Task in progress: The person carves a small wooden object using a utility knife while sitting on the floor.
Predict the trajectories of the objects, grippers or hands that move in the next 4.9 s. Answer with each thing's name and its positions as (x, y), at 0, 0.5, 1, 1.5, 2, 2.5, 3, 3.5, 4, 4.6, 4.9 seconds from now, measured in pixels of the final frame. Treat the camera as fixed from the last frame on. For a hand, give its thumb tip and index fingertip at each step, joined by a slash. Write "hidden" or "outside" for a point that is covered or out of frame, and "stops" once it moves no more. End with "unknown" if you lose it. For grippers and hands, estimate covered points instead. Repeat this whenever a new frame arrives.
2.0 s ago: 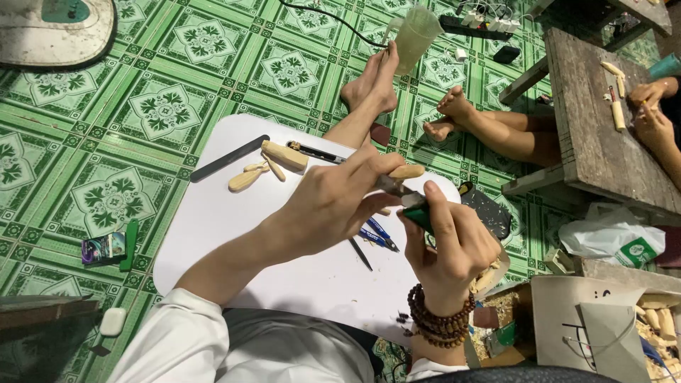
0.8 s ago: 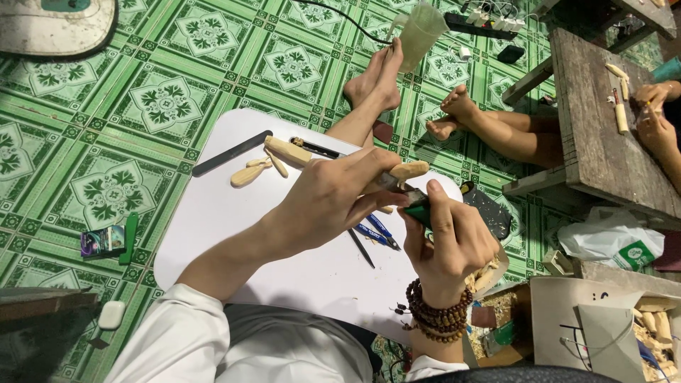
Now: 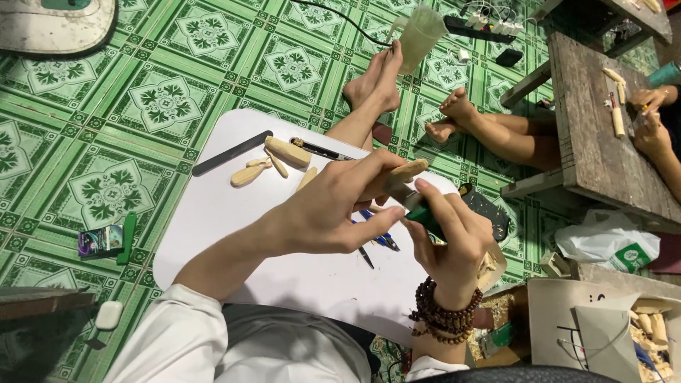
tapered pale wooden carving: (396, 176) (387, 183) (393, 174) (399, 196) (412, 168) (411, 194) (394, 167) (390, 165) (395, 164) (406, 156) (393, 171)
green utility knife: (420, 212) (477, 205) (426, 208) (468, 198) (430, 207) (459, 194) (471, 198) (464, 197) (444, 208) (427, 203) (445, 199)
left hand: (400, 211)/(409, 182) (414, 200)/(392, 185) (408, 200)/(430, 156) (410, 198)/(423, 189) (409, 203)/(431, 158) (421, 208)/(436, 187) (390, 162)/(428, 151) (389, 158)/(424, 136) (388, 172)/(425, 150) (412, 184)/(433, 135) (414, 177)/(421, 165)
right hand: (410, 218)/(421, 183) (464, 206)/(489, 177) (409, 213)/(427, 178) (453, 201)/(485, 175) (418, 211)/(432, 179) (445, 193)/(470, 167) (459, 203)/(469, 174) (446, 201)/(464, 168) (421, 219)/(443, 178) (415, 210)/(438, 171) (427, 205)/(466, 169)

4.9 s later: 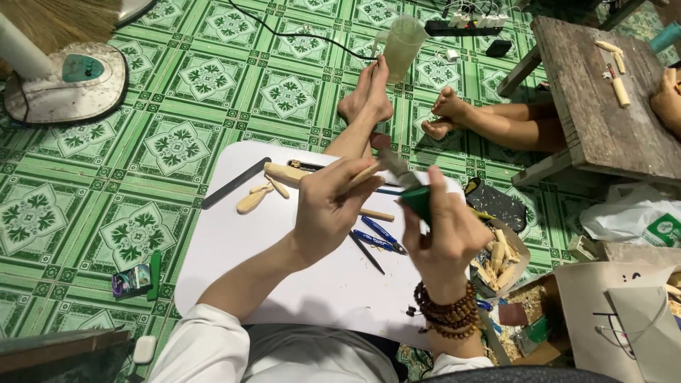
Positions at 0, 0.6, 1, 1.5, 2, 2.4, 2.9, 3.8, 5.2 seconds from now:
tapered pale wooden carving: (360, 178) (380, 168) (381, 169) (368, 177) (379, 169) (381, 174) (380, 163) (360, 175) (374, 176)
green utility knife: (416, 197) (403, 208) (402, 208) (433, 199) (403, 213) (405, 206) (412, 206) (451, 197) (392, 212)
left hand: (379, 180)/(385, 169) (386, 203)/(394, 138) (388, 200)/(393, 148) (389, 209)/(393, 150) (393, 205)/(396, 143) (391, 201)/(397, 160) (390, 200)/(394, 143) (360, 178)/(380, 174) (380, 202)/(395, 157)
right hand: (400, 205)/(430, 166) (391, 217)/(401, 171) (391, 215)/(410, 172) (420, 212)/(438, 162) (390, 222)/(398, 179) (399, 215)/(414, 174) (397, 215)/(414, 171) (437, 214)/(453, 164) (387, 221)/(394, 184)

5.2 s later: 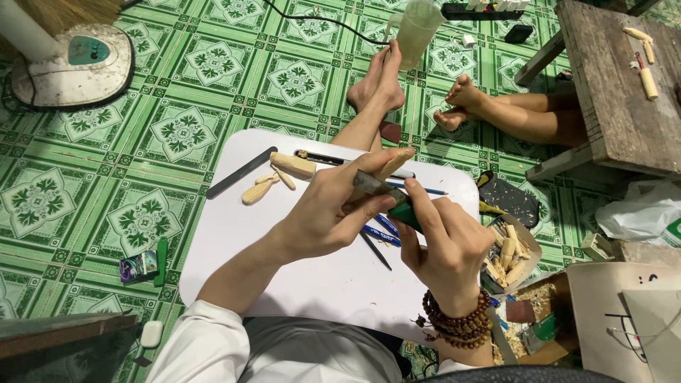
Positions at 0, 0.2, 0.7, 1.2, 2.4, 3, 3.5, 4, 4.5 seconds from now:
tapered pale wooden carving: (385, 170) (367, 185) (389, 171) (368, 190) (392, 173) (355, 165) (358, 166) (352, 162) (341, 151)
green utility knife: (403, 209) (411, 206) (406, 207) (417, 209) (413, 208) (483, 195) (436, 197) (471, 193) (453, 189)
left hand: (391, 198)/(408, 151) (396, 197)/(404, 162) (390, 201)/(405, 148) (403, 199)/(402, 179) (403, 197)/(416, 155) (339, 149)/(387, 126) (338, 138)/(393, 124) (307, 120)/(375, 104) (281, 112)/(353, 90)
right hand: (398, 218)/(406, 180) (396, 213)/(415, 176) (395, 218)/(407, 176) (407, 211)/(426, 182) (405, 217)/(424, 175) (470, 202)/(490, 159) (431, 210)/(421, 167) (500, 186)/(449, 182) (502, 165)/(440, 148)

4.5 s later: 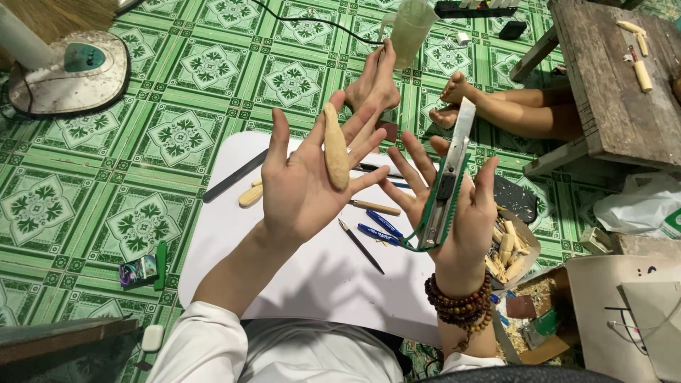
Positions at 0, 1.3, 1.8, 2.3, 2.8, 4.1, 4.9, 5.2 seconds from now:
tapered pale wooden carving: (335, 148) (331, 144) (329, 145) (329, 146) (334, 151) (366, 167) (388, 180) (370, 194)
green utility knife: (447, 183) (451, 184) (457, 183) (456, 184) (455, 187) (450, 196) (400, 209) (415, 206)
left hand: (275, 111)/(346, 87) (269, 108)/(343, 83) (270, 108)/(342, 89) (272, 110)/(344, 98) (279, 112)/(359, 99) (370, 186)/(389, 147) (391, 208)/(400, 168) (392, 204)/(395, 183)
right hand: (495, 158)/(433, 142) (511, 165)/(437, 130) (516, 168)/(448, 135) (514, 168)/(447, 134) (514, 172)/(444, 133) (444, 211)/(425, 194) (388, 217)/(402, 178) (403, 212)/(422, 174)

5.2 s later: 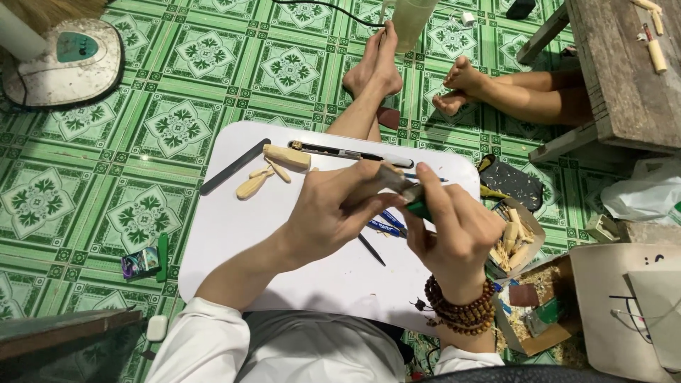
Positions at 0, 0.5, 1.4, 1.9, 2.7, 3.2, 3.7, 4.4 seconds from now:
tapered pale wooden carving: (368, 187) (393, 169) (379, 179) (399, 177) (384, 177) (383, 177) (368, 178) (361, 191)
green utility knife: (416, 200) (406, 201) (436, 203) (411, 206) (401, 209) (406, 203) (426, 200) (413, 205)
left hand: (391, 197)/(394, 176) (393, 198)/(410, 153) (396, 213)/(406, 150) (393, 199)/(408, 163) (395, 210)/(403, 170) (400, 205)/(383, 190) (382, 179)/(393, 182) (379, 202)/(400, 182)
right hand: (403, 207)/(423, 165) (396, 211)/(409, 169) (421, 204)/(434, 166) (400, 212)/(417, 171) (395, 219)/(405, 181) (399, 206)/(409, 168) (397, 204)/(415, 164) (394, 215)/(406, 170)

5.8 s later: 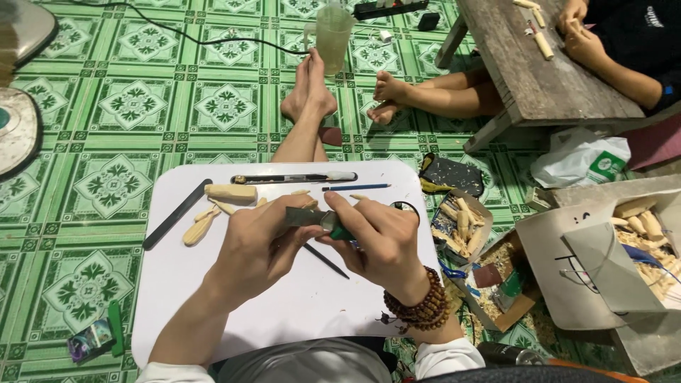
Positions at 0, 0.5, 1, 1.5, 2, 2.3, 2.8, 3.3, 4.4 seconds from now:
tapered pale wooden carving: (296, 202) (295, 207) (294, 210) (306, 204) (309, 193) (308, 192) (299, 205) (301, 205) (304, 198)
green utility knife: (337, 226) (336, 228) (336, 218) (338, 216) (340, 215) (339, 215) (357, 207) (343, 218) (335, 214)
left hand: (315, 223)/(320, 212) (315, 227)/(315, 211) (326, 216)/(316, 216) (322, 211)/(322, 202) (325, 210)/(329, 183) (321, 208)/(320, 201) (308, 205)/(318, 206) (320, 219)/(313, 211) (319, 213)/(313, 205)
right hand: (322, 233)/(325, 196) (318, 241)/(322, 200) (325, 230)/(327, 187) (325, 222)/(335, 184) (328, 227)/(335, 187) (326, 226)/(333, 182) (340, 222)/(344, 172) (328, 236)/(335, 200) (324, 229)/(335, 194)

